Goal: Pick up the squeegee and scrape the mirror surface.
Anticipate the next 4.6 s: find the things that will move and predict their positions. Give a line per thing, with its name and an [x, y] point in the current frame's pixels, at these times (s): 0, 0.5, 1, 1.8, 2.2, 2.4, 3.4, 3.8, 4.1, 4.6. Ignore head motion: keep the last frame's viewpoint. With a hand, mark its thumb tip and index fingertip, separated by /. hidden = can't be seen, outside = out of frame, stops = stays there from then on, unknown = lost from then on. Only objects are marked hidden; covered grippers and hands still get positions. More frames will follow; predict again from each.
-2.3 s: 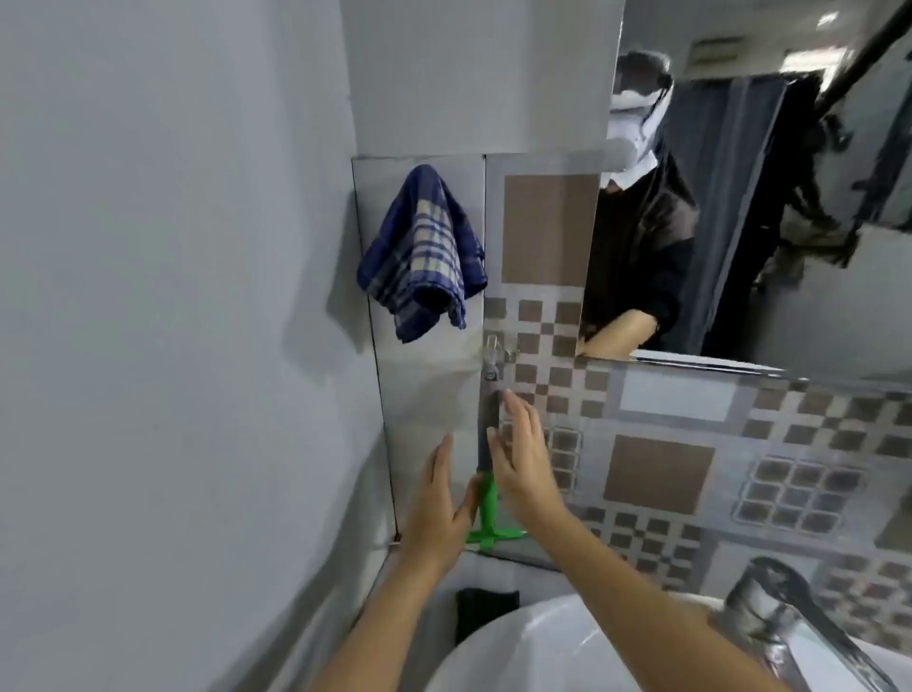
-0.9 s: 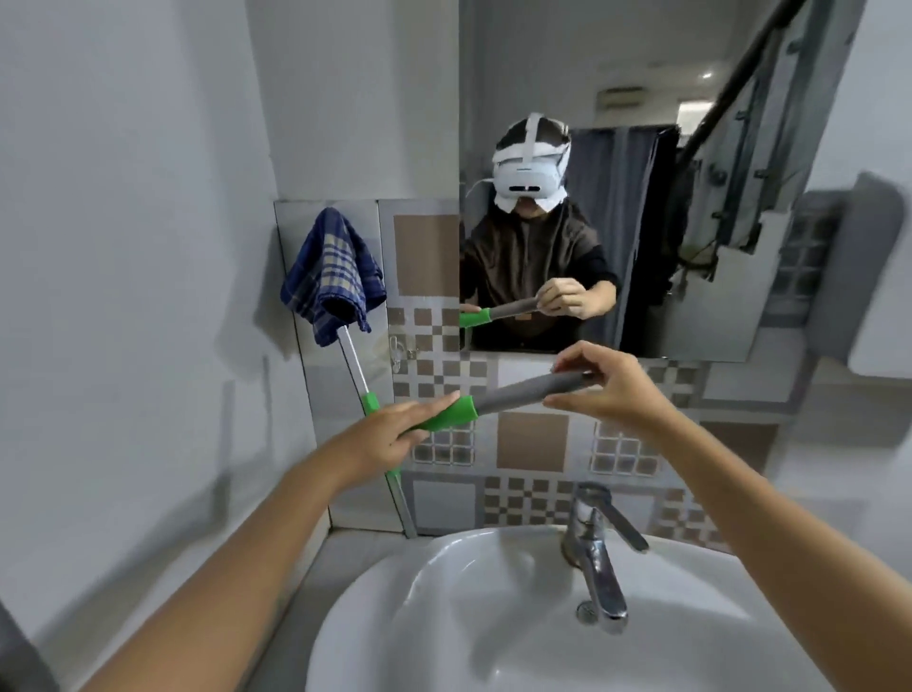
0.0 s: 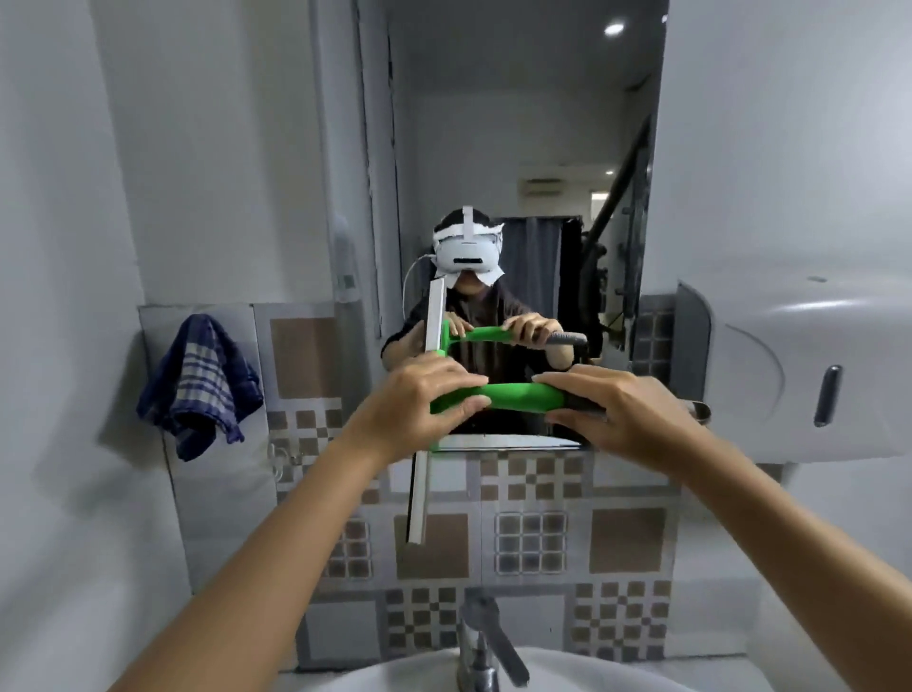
green squeegee with gray grip: [492, 397] [409, 56] [366, 46] [403, 47] [456, 52] [492, 59] [571, 70] [541, 125] [512, 146] [428, 162]
left hand: [483, 392]/[486, 370] [414, 290]/[359, 234] [418, 296]/[359, 235] [420, 297]/[359, 232] [421, 299]/[358, 233] [424, 296]/[358, 232] [418, 298]/[353, 232] stops
right hand: [548, 414]/[530, 370] [460, 84]/[442, 36] [408, 59]/[388, 18] [441, 55]/[421, 13] [496, 65]/[476, 22] [531, 71]/[516, 26] [592, 105]/[600, 69] [542, 157]/[547, 164] [509, 177]/[517, 186] [425, 199]/[465, 159]

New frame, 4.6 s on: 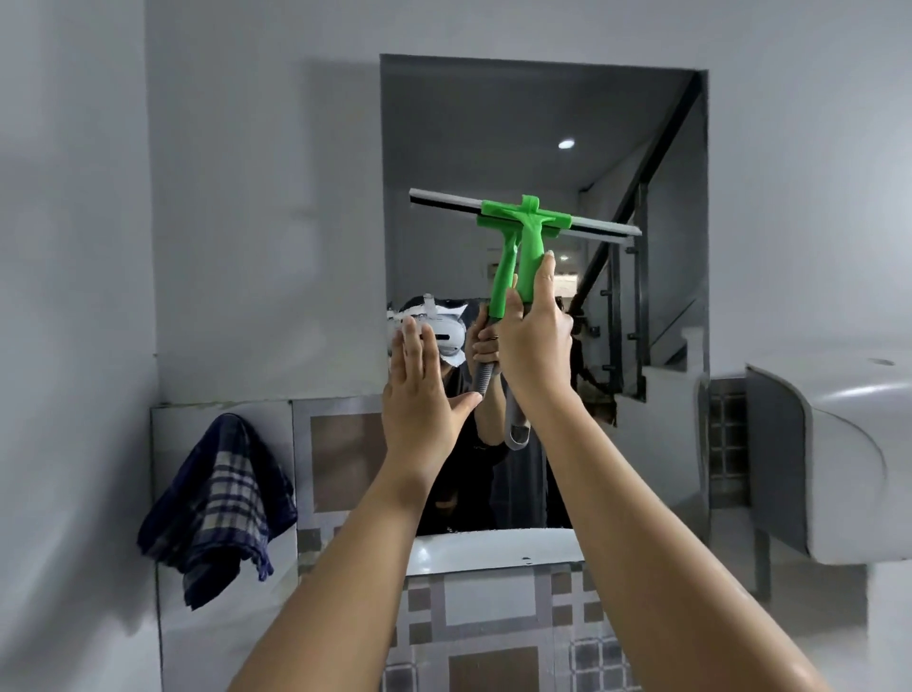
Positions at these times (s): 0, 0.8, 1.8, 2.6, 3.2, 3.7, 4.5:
green squeegee with gray grip: [532, 250] [508, 264] [617, 302] [670, 352] [639, 386] [541, 391] [509, 398]
left hand: [482, 388]/[419, 322] [485, 418]/[427, 370] [487, 429]/[427, 381] [484, 429]/[428, 377] [487, 428]/[432, 380] [469, 454]/[436, 413] [472, 521]/[427, 466]
right hand: [513, 287]/[552, 247] [534, 310]/[533, 250] [655, 338]/[638, 285] [693, 405]/[698, 346] [619, 426]/[656, 386] [509, 430]/[554, 391] [531, 463]/[536, 398]

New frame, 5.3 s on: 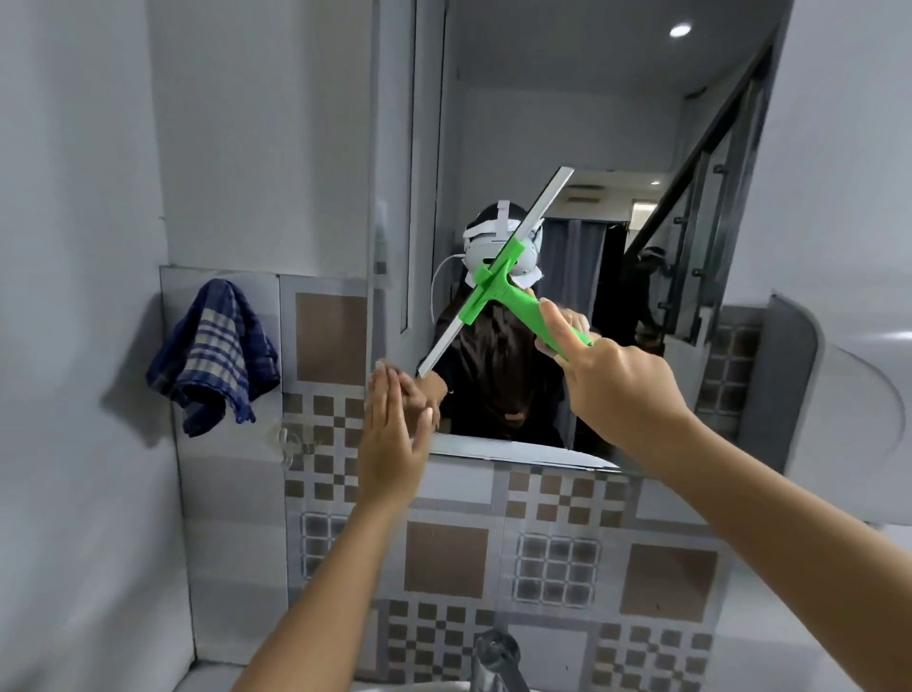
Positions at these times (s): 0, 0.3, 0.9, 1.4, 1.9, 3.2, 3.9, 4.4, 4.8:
green squeegee with gray grip: [524, 308] [602, 297] [630, 352] [604, 383] [514, 400] [583, 423] [604, 456] [571, 471] [500, 472]
left hand: [430, 408]/[393, 367] [459, 257]/[438, 210] [451, 194]/[430, 131] [448, 200]/[433, 133] [435, 229]/[428, 165] [436, 270]/[414, 216] [436, 270]/[416, 214] [438, 275]/[415, 214] [433, 297]/[416, 236]
right hand: [580, 369]/[552, 306] [646, 389]/[634, 316] [646, 421]/[671, 353] [579, 428]/[627, 385] [474, 441]/[531, 409] [614, 501]/[625, 431] [590, 513]/[631, 462] [541, 502]/[561, 476] [468, 518]/[506, 477]

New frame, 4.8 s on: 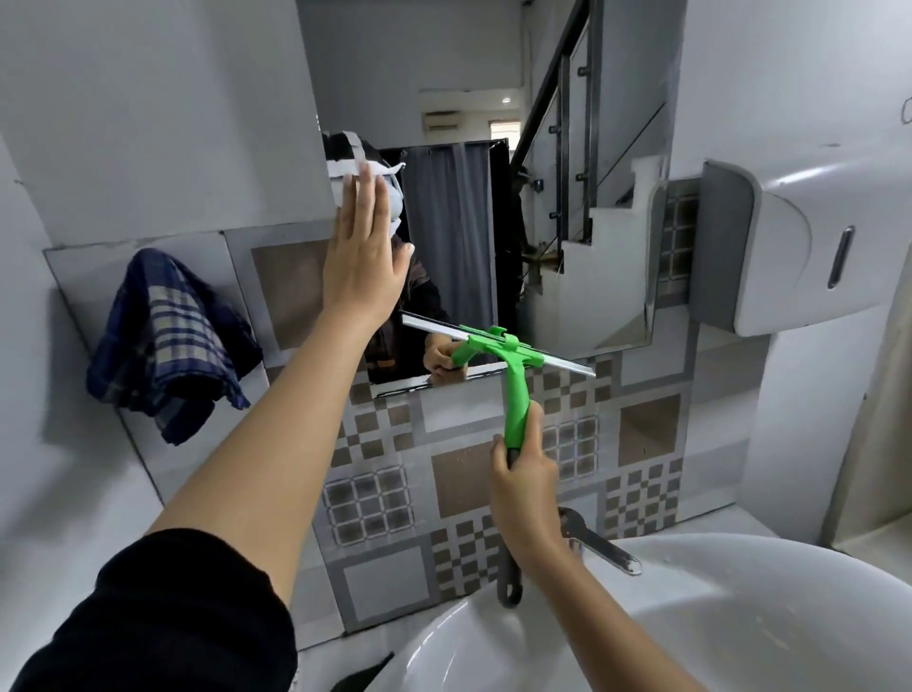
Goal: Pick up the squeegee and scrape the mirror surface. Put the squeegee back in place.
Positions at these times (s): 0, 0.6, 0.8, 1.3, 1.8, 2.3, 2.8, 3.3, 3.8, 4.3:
green squeegee with gray grip: [516, 390] [474, 419] [481, 431] [485, 392] [459, 360] [353, 411] [314, 488] [275, 573] [312, 620] [318, 600]
left hand: [406, 237]/[374, 172] [406, 266]/[377, 206] [406, 266]/[376, 206] [442, 297]/[427, 245] [424, 383]/[409, 333] [327, 448]/[317, 393] [314, 530]/[288, 490] [302, 597]/[252, 554] [340, 635]/[293, 590] [341, 619]/[297, 575]
right hand: [499, 439]/[522, 392] [477, 484]/[513, 431] [483, 495]/[518, 442] [501, 454]/[514, 388] [501, 382]/[467, 333] [401, 397]/[379, 341] [320, 421]/[383, 358] [258, 523]/[288, 445] [293, 576]/[314, 502] [303, 568]/[317, 497]

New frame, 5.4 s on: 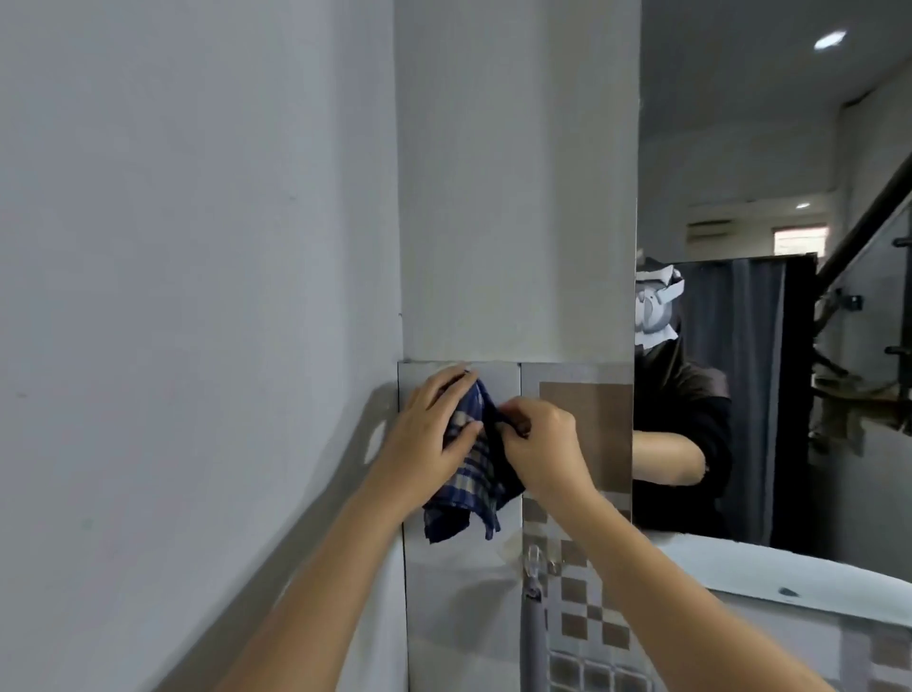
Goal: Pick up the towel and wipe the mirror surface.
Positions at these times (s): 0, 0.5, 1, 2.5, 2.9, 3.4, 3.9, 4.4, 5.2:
blue plaid towel: [472, 461] [528, 413] [861, 601] [746, 585] [721, 595] outside outside outside [867, 72]
left hand: [479, 417]/[475, 365] [541, 388]/[499, 312] outside [761, 538]/[789, 437] [721, 531]/[746, 436] [895, 507]/[889, 423] [908, 89]/outside [885, 55]/outside [733, 190]/[689, 136]
right hand: [505, 424]/[492, 418] [552, 265]/[528, 264] [832, 371]/[802, 354] [873, 569]/[803, 490] [826, 557]/[800, 498] outside outside outside [804, 14]/outside

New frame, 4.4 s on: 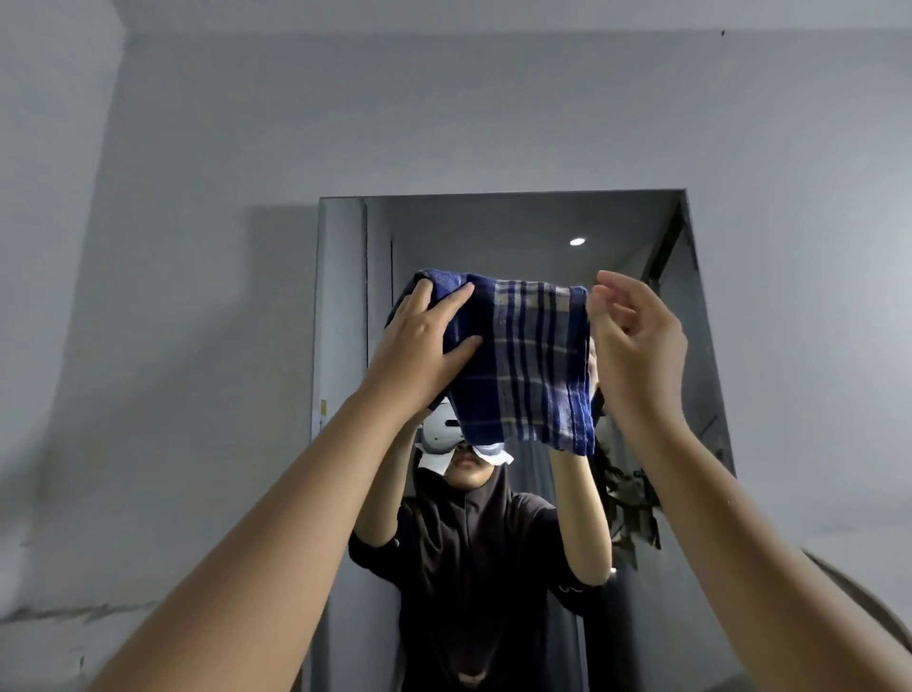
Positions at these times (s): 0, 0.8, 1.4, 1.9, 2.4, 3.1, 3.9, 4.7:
blue plaid towel: [510, 360] [472, 335] [440, 247] [596, 312] [427, 388] [596, 471] [658, 555] outside
left hand: [478, 329]/[465, 275] [385, 420]/[351, 368] [384, 427]/[350, 376] [378, 445]/[345, 395] [367, 549]/[329, 498] [376, 346]/[360, 292] [406, 422]/[388, 361] [396, 496]/[384, 439]
right hand: [596, 291]/[594, 269] [407, 299]/[448, 240] [390, 250]/[392, 200] [548, 273]/[589, 235] [376, 412]/[364, 359] [544, 421]/[588, 378] [600, 514]/[640, 464] outside/[640, 648]

